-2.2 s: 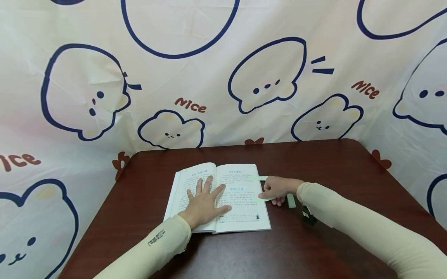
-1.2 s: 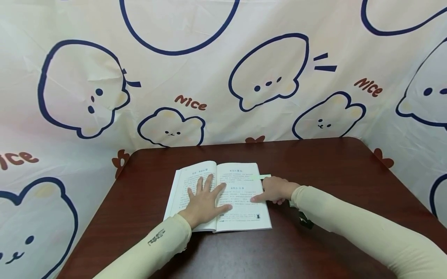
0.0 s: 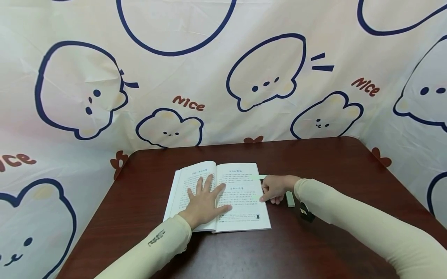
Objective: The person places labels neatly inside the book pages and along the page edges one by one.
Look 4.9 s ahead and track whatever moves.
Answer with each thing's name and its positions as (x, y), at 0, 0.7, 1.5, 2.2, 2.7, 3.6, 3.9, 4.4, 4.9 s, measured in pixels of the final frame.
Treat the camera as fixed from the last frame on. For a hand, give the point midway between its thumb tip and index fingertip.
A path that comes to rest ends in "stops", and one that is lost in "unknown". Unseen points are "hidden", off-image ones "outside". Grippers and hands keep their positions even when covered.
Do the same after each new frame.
right hand: (261, 199) (263, 200) (257, 200) (259, 196) (259, 196) (260, 196) (260, 195) (264, 192) (266, 190)

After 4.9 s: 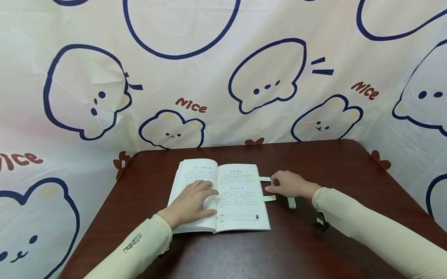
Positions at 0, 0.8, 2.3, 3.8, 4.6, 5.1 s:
left hand: (213, 203) (219, 211) (225, 218) (216, 216) (215, 201) (202, 196)

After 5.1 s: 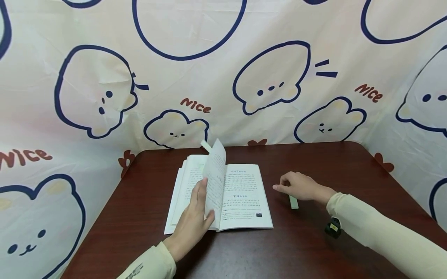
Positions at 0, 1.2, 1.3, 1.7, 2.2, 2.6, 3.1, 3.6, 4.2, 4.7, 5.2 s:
left hand: (205, 195) (205, 208) (205, 209) (208, 202) (215, 195) (217, 199) (220, 200) (219, 207) (226, 203) stops

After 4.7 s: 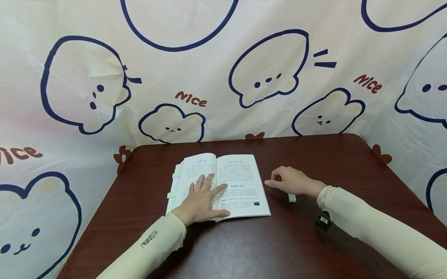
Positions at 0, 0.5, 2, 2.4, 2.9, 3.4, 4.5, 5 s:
right hand: (265, 186) (271, 184) (286, 193) (286, 195) (286, 194) (284, 190) (281, 189) (281, 187)

